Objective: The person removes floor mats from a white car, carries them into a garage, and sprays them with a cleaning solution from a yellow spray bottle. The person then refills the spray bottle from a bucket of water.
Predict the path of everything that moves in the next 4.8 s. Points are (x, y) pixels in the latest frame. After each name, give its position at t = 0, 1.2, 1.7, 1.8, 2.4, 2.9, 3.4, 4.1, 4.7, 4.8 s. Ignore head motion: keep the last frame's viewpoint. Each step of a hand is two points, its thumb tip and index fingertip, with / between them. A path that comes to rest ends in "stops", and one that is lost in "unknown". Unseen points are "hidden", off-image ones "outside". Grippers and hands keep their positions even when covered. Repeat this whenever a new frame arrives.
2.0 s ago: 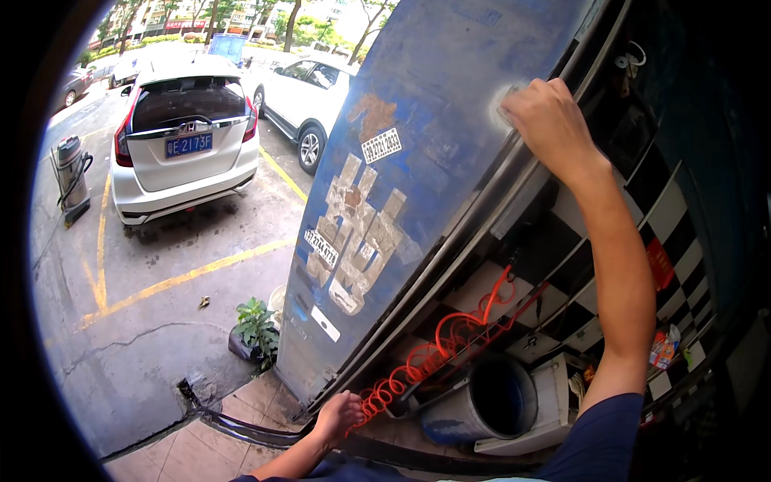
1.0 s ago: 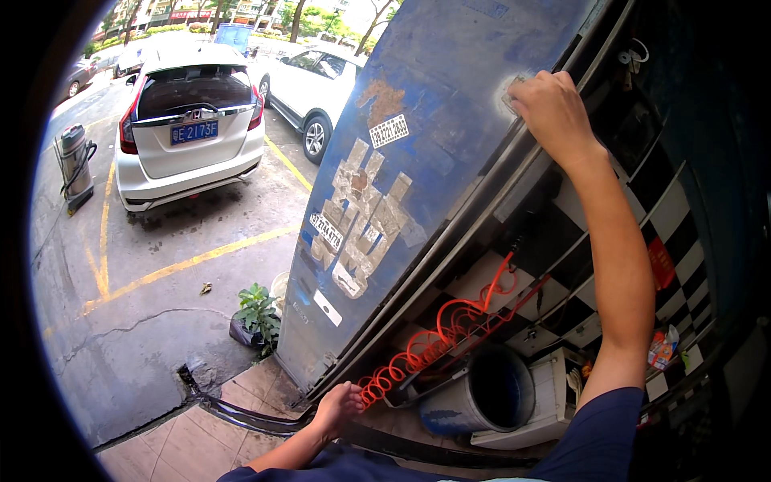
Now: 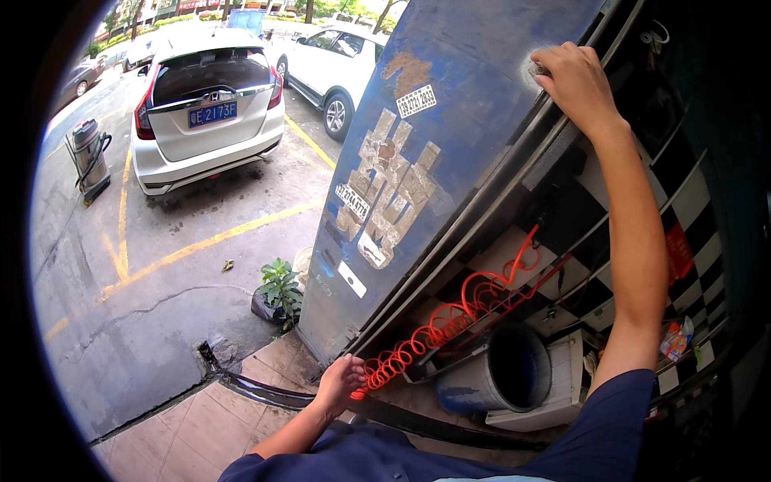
left hand: (348, 357)/(361, 363) (288, 418)/(305, 420) (172, 387)/(186, 390) (164, 382)/(177, 387) (167, 435)/(173, 444) (159, 330)/(163, 336) (117, 358)/(118, 365) (86, 296)/(89, 301) (75, 321)/(78, 325) (69, 304)/(71, 307)

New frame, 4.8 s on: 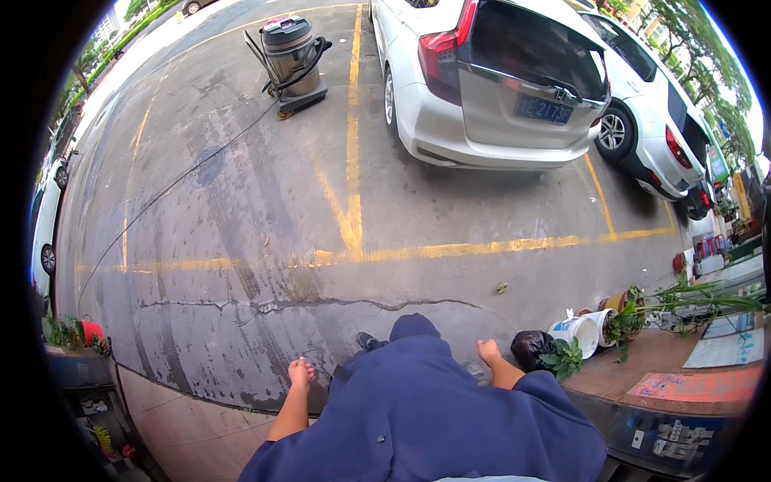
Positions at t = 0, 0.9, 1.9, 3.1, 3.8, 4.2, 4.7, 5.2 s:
white car front door: (378, 22) (378, 22) (378, 22) (378, 22) (399, 11) (403, 17) (390, 11) outside
left hand: (301, 357)/(305, 360) (257, 242)/(258, 245) (265, 116)/(264, 118) (322, 26)/(322, 28) (305, 13)/(305, 15) (296, 16)/(296, 17) (296, 5)/(295, 7) outside
right hand: (478, 339)/(480, 346) (353, 144)/(359, 153) (357, 90)/(359, 95) (376, 20)/(379, 22) (380, 3)/(384, 0) (379, 5)/(385, 5) (352, 1)/outside outside

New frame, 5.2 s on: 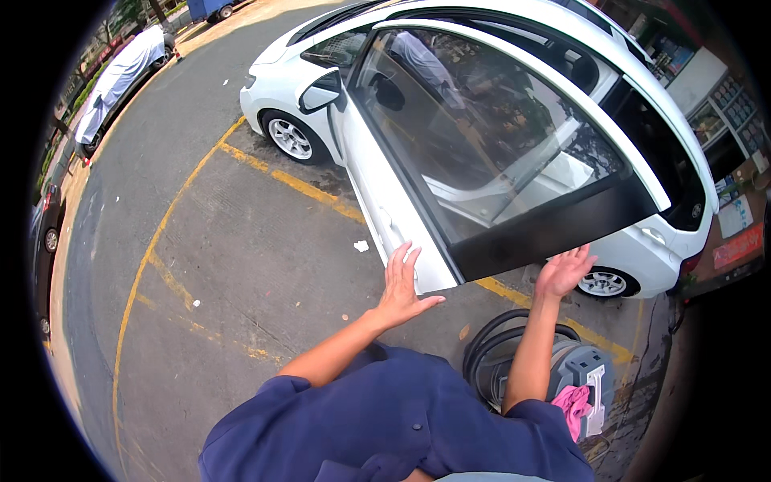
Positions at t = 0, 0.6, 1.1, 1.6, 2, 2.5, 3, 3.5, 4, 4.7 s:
white car front door: (434, 181) (333, 205) (286, 198) (305, 258) stops
small black floor mat: hidden hidden hidden hidden (402, 114) (406, 133) (406, 135) (416, 135) (415, 135) (406, 122)
left hand: (440, 298)/(420, 249) (305, 303)/(263, 300) (214, 318)/(204, 313) (297, 328)/(302, 339) (405, 210)/(401, 214) (433, 203)/(429, 203) (437, 189)/(434, 189) (426, 183)/(421, 182) (429, 177)/(424, 175) (439, 184)/(436, 186)
right hand: (596, 262)/(583, 233) (336, 368)/(345, 257) (441, 274)/(443, 266) (466, 214)/(466, 215) (441, 151)/(441, 153) (410, 147)/(410, 148) (408, 150)/(409, 152) (425, 121)/(428, 122) (425, 124)/(425, 122) (415, 123)/(416, 123)

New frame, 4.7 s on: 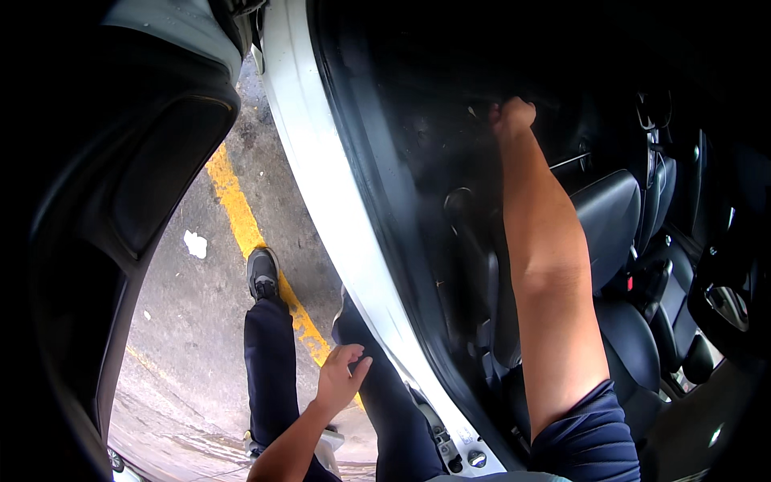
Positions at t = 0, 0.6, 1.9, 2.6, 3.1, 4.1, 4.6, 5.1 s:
small black floor mat: (500, 78) (483, 119) outside outside outside outside hidden hidden
left hand: (370, 360)/(362, 350) (436, 126)/(416, 102) (263, 479)/(256, 462) outside outside outside outside outside
right hand: (514, 101)/(517, 102) (472, 153)/(485, 147) (314, 445)/(336, 428) outside outside outside outside outside

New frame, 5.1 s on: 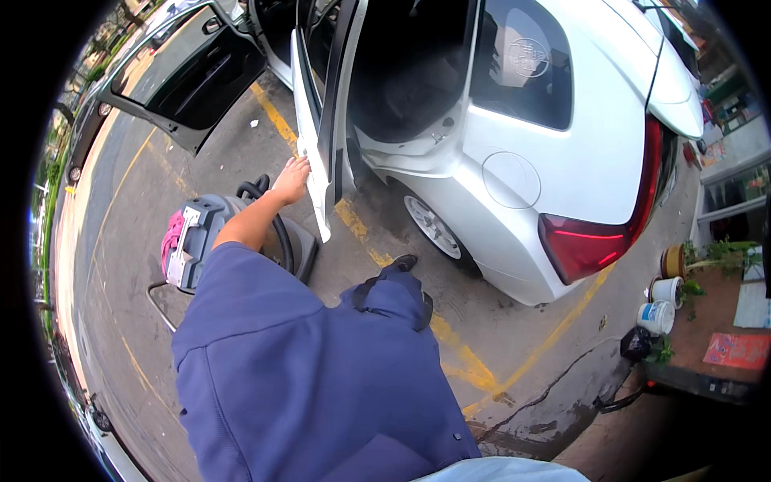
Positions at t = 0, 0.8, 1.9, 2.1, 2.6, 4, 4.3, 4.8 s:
grey canister vacuum cleaner: (217, 241) (217, 241) (205, 238) (202, 235) (194, 214) (164, 191) stops
white car rear door: (323, 120) (272, 111) (271, 124) (267, 125) (266, 121) (189, 125) (197, 124) (200, 140)
left hand: (301, 182)/(309, 168) (254, 222)/(239, 209) (190, 227)/(186, 225) (184, 224)/(180, 224) (168, 207)/(162, 211) (133, 153)/(135, 150) (133, 153)/(136, 151) (131, 169)/(135, 173)

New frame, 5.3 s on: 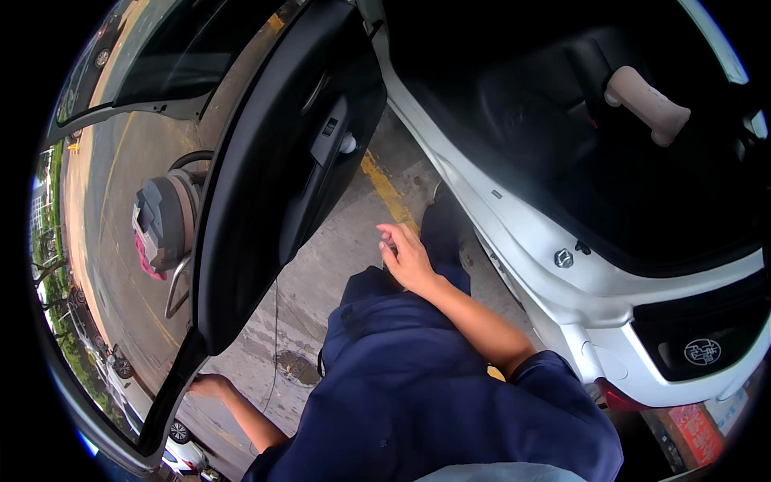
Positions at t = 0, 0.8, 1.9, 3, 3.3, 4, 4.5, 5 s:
white car rear door: (265, 193) (267, 148) stops
long black floor mat: hidden (446, 88) (457, 52) (451, 66) (444, 83) (432, 145) (418, 192) (404, 279)
left hand: (182, 372)/(176, 370) (379, 230)/(377, 228) (419, 152)/(420, 159) (426, 112)/(427, 111) (424, 144)/(428, 139) (405, 229)/(407, 226) (391, 284)/(390, 286) (382, 342)/(380, 342)
right hand: (387, 244)/(385, 228) (461, 121)/(468, 118) (456, 74)/(462, 73) (427, 108)/(435, 105) (433, 144)/(439, 141) (416, 240)/(422, 234) (399, 298)/(406, 293) (391, 353)/(398, 350)

